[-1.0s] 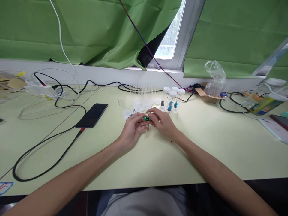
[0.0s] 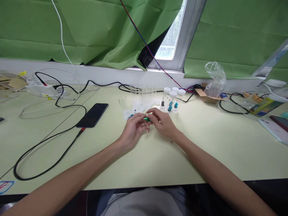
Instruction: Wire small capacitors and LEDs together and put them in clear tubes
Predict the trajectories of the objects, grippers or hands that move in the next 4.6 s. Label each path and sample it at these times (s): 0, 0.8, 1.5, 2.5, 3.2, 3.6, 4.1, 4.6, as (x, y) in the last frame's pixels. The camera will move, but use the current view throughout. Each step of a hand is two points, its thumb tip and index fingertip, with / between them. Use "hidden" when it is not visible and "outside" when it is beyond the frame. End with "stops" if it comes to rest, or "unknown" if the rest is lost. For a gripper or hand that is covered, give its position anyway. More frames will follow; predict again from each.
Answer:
left hand: (147, 115)/(146, 119) (148, 115)/(147, 119) (148, 114)/(148, 119) (148, 114)/(148, 118) (146, 113)/(148, 118) (147, 114)/(148, 118) (151, 117)/(149, 117) (153, 118)/(149, 118)
right hand: (149, 115)/(146, 116) (149, 115)/(147, 116) (151, 113)/(147, 116) (152, 112)/(148, 116) (150, 114)/(148, 115) (151, 113)/(149, 116) (151, 113)/(149, 115) (155, 109)/(152, 112)

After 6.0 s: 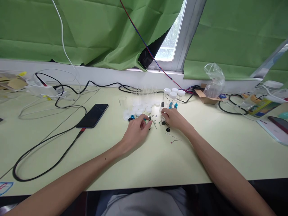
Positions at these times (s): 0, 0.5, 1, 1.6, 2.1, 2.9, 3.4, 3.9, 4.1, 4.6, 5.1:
clear plastic tube: (122, 104) (122, 104) (122, 104) (122, 104) (122, 104) (122, 104) (122, 104) (123, 106) (121, 107) (138, 118) (139, 119)
left hand: (152, 121)/(151, 123) (151, 123)/(150, 124) (149, 121)/(149, 124) (150, 125)/(152, 124) (150, 127)/(152, 124) (152, 128)/(153, 124) (127, 107)/(116, 95) (129, 109)/(125, 107) (129, 106)/(125, 104) (147, 116)/(142, 113) (147, 118)/(143, 114)
right hand: (164, 113)/(163, 117) (161, 113)/(166, 119) (157, 111)/(162, 120) (154, 116)/(160, 122) (154, 116)/(157, 122) (154, 113)/(155, 118) (152, 114)/(151, 117) (149, 117)/(147, 116) (149, 118)/(148, 119) (148, 119)/(148, 123) (150, 117)/(149, 125)

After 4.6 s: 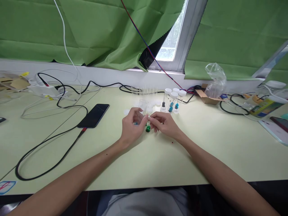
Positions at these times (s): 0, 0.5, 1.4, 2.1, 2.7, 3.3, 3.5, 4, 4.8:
green capacitor with wired LED: (148, 128) (149, 129) (157, 118) (159, 115) (149, 121) stops
clear plastic tube: (139, 118) (140, 119) (144, 120) (150, 123) stops
left hand: (148, 116)/(143, 113) (148, 118)/(144, 114) (151, 120)/(148, 117) (154, 126)/(153, 122) (152, 123)/(151, 120) (151, 122)/(150, 120) (151, 123)/(151, 120) (152, 123)/(151, 119) (153, 124)/(151, 119)
right hand: (149, 119)/(149, 123) (151, 117)/(150, 125) (166, 102)/(164, 110) (175, 98)/(172, 107) (161, 105)/(162, 113) (160, 105)/(161, 111) (159, 106)/(160, 113) (159, 106)/(165, 114) (160, 107)/(168, 114)

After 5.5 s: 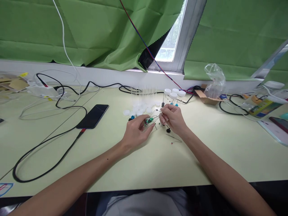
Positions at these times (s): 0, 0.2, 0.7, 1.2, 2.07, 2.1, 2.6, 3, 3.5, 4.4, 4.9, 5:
green capacitor with wired LED: (149, 121) (149, 121) (149, 123) (149, 124) (148, 121) (147, 121) (146, 122) (145, 122) (145, 123) (143, 127) stops
right hand: (159, 109)/(167, 114) (159, 109)/(167, 115) (159, 111)/(165, 115) (157, 112)/(164, 117) (163, 103)/(160, 109) (162, 103)/(160, 109) (161, 105)/(160, 110) (160, 105)/(160, 112) (159, 108)/(165, 116) (155, 113)/(163, 119) (155, 113)/(163, 119) (157, 109)/(163, 118)

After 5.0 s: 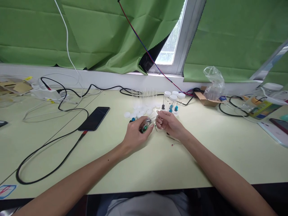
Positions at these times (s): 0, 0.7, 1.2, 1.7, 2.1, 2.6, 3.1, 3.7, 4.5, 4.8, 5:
green capacitor with wired LED: (144, 128) (142, 126) (146, 127) (145, 126) (145, 126) (145, 127) (144, 130) (144, 121) (147, 132) stops
clear plastic tube: (146, 125) (143, 122) (145, 126) (144, 126) (144, 125) (144, 126) (143, 127) (142, 119) (146, 128) stops
white tube cap: (127, 115) (127, 115) (127, 115) (127, 115) (128, 115) (128, 114) (132, 112) (139, 109) (146, 139) stops
left hand: (152, 125)/(150, 122) (151, 122)/(145, 120) (146, 118)/(145, 115) (126, 111)/(130, 108) (129, 116)/(133, 114) (128, 115)/(131, 109) (127, 108)/(131, 106) (132, 105)/(139, 108) (149, 120)/(147, 122) stops
right hand: (157, 111)/(163, 120) (159, 116)/(161, 120) (161, 115)/(161, 119) (157, 116)/(153, 113) (144, 130)/(144, 114) (142, 131)/(142, 116) (139, 135)/(139, 120) (139, 126)/(139, 114) (158, 116)/(155, 117) (158, 118)/(156, 119) (157, 118)/(157, 119)

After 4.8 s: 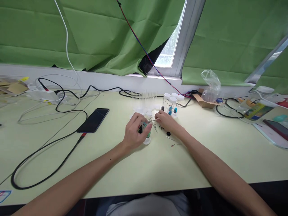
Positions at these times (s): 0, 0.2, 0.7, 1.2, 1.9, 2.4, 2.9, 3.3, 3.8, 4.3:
green capacitor with wired LED: (148, 134) (148, 134) (148, 133) (148, 133) (145, 131) (140, 126) (141, 126) (142, 126) (145, 127) (146, 127)
clear plastic tube: (147, 131) (147, 131) (147, 130) (147, 130) (144, 129) (141, 126) (141, 126) (143, 126) (145, 126) (146, 126)
left hand: (150, 123)/(148, 125) (150, 123)/(148, 125) (150, 122)/(148, 124) (149, 122)/(147, 124) (146, 118)/(143, 123) (151, 121)/(144, 124) (151, 121)/(145, 124) (152, 122)/(146, 124) (152, 124)/(147, 125) (152, 124)/(147, 125)
right hand: (157, 119)/(156, 120) (157, 120)/(156, 121) (157, 120)/(157, 120) (159, 120)/(158, 121) (159, 116)/(155, 116) (160, 113)/(153, 113) (162, 114)/(152, 112) (163, 114)/(152, 112) (156, 116)/(151, 114) (155, 116)/(152, 117)

